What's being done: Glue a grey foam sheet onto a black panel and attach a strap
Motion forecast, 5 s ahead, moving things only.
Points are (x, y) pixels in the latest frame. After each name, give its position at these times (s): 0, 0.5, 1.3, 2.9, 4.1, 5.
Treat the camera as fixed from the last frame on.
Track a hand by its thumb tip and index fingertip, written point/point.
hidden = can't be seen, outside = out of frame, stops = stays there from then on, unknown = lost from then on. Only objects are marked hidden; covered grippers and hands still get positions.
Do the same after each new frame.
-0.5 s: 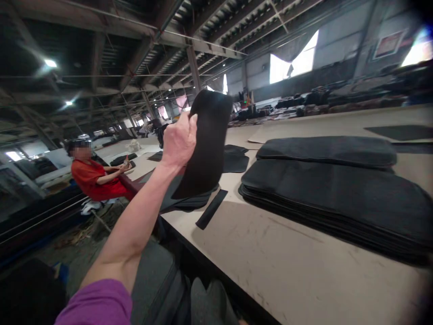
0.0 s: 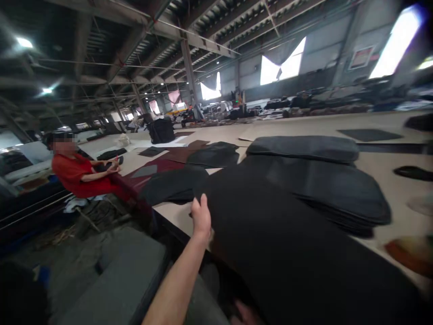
grey foam sheet: hidden (212, 304) (208, 302) outside (268, 308) (266, 313)
black panel: (284, 248) (255, 260) (275, 247) (261, 240) stops
amber glue bottle with green nozzle: (411, 253) (411, 253) (411, 253) (423, 255) (246, 216) (230, 229)
left hand: (203, 193)/(206, 192) (214, 224)/(203, 204) (306, 278)/(297, 248) (273, 316)/(268, 297) (266, 289)/(261, 271) (266, 288)/(263, 265)

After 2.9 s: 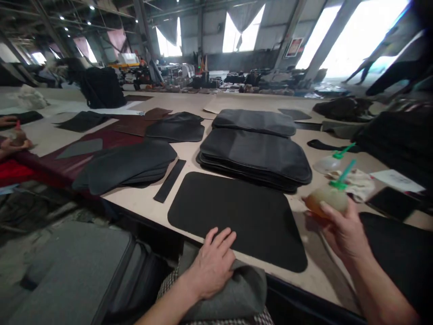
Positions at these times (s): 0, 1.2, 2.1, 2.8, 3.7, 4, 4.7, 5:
grey foam sheet: (238, 289) (233, 272) (231, 275) (232, 275) (230, 271) (227, 273) (225, 275) (222, 278)
amber glue bottle with green nozzle: (327, 202) (211, 192) (193, 206) (190, 204) (235, 178) (293, 191) (348, 224) (381, 266)
left hand: (235, 273)/(232, 259) (232, 255)/(227, 241) (231, 253)/(228, 233) (232, 257)/(227, 240) (224, 250)/(228, 247) stops
right hand: (320, 202)/(328, 186) (211, 191)/(211, 185) (190, 215)/(195, 195) (190, 213)/(192, 194) (230, 183)/(238, 170) (283, 194)/(295, 182) (333, 225)/(347, 211) (365, 267)/(373, 244)

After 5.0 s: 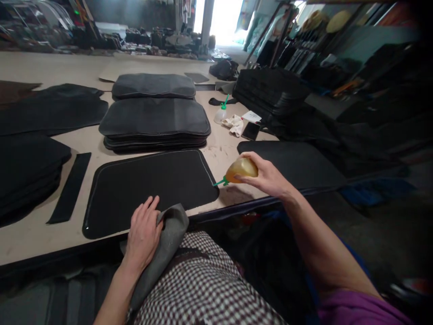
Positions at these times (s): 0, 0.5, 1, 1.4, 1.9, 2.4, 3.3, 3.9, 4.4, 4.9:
grey foam sheet: (164, 244) (164, 250) (166, 255) (161, 256) (165, 251) (169, 245) (167, 253) outside hidden outside
amber glue bottle with green nozzle: (241, 171) (228, 191) (150, 207) (109, 211) (235, 153) (252, 154) (227, 145) stops
left hand: (161, 218)/(163, 215) (157, 233)/(160, 230) (151, 281)/(156, 269) (145, 282)/(149, 270) (170, 259)/(171, 253) (186, 221)/(184, 220) (179, 254)/(186, 251) unknown
right hand: (236, 176)/(238, 160) (224, 195)/(227, 178) (148, 218)/(152, 194) (106, 221)/(111, 196) (243, 157)/(228, 148) (260, 157)/(250, 150) (220, 151)/(228, 142) (141, 238)/(131, 232) outside (59, 234)/(66, 218)

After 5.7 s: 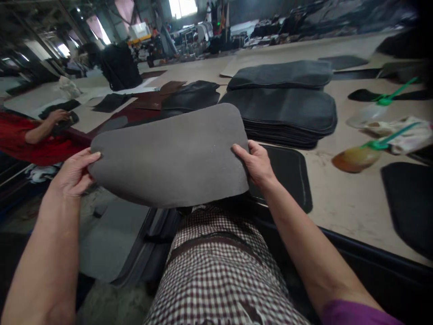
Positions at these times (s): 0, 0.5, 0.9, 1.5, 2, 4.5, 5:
grey foam sheet: (173, 158) (171, 170) (189, 163) (199, 164) (256, 185) (235, 165) (252, 169)
grey foam sheet: hidden hidden hidden hidden (248, 142) (117, 205) (117, 205)
left hand: (102, 155)/(101, 148) (100, 154)/(96, 146) (117, 166)/(110, 150) (126, 159)/(129, 154) unknown
right hand: (234, 146)/(234, 145) (244, 144)/(256, 122) (263, 151)/(258, 144) (288, 162)/(282, 149) (347, 133)/(332, 139) (297, 188)/(299, 176) (292, 191)/(299, 180)

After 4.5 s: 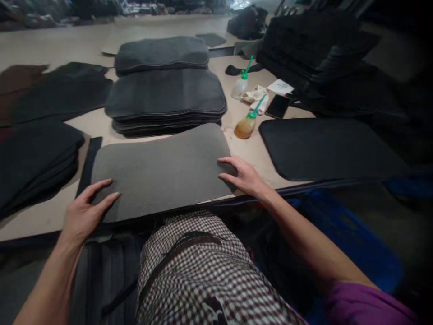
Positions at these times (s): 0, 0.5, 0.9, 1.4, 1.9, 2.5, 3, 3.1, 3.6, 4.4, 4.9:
grey foam sheet: (166, 173) (182, 171) (180, 170) (173, 174) (178, 174) (174, 174) stops
amber glue bottle with green nozzle: (246, 126) (246, 126) (246, 126) (246, 126) (246, 126) (246, 126) (252, 120) (251, 123) (154, 155) (128, 181) (130, 157)
right hand: (222, 175)/(220, 162) (220, 178)/(221, 162) (220, 178)/(221, 161) (221, 175)/(213, 162) (222, 176)/(211, 171) (242, 145)/(246, 143) (246, 119)/(252, 112) (246, 120)/(249, 108) (142, 163)/(147, 145) (117, 194)/(110, 176) (119, 168)/(115, 150)

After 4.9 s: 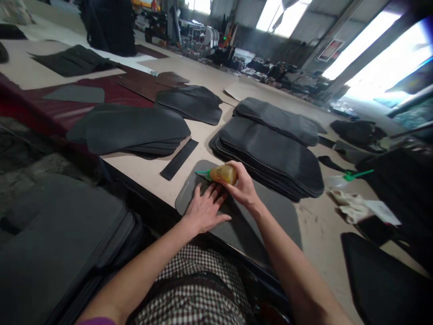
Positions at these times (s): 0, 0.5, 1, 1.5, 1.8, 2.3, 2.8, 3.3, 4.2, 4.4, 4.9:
amber glue bottle with green nozzle: (223, 174) (230, 169) (265, 182) (318, 209) (336, 223) (364, 263) (364, 291) (365, 316) (214, 209) (236, 221) (324, 276)
left hand: (232, 216)/(227, 194) (232, 216)/(228, 194) (231, 216)/(228, 195) (228, 215)/(226, 195) (226, 214)/(225, 195) (227, 214)/(225, 194) (225, 213)/(223, 194) (226, 213)/(226, 193) (192, 198)/(193, 196) stops
right hand: (220, 180)/(225, 165) (227, 170)/(235, 160) (264, 185)/(273, 175) (322, 212)/(334, 204) (343, 225)/(357, 220) (377, 268)/(393, 263) (384, 302)/(396, 298) outside/(385, 310) (212, 224)/(220, 204) (237, 235)/(242, 215) (341, 294)/(337, 266)

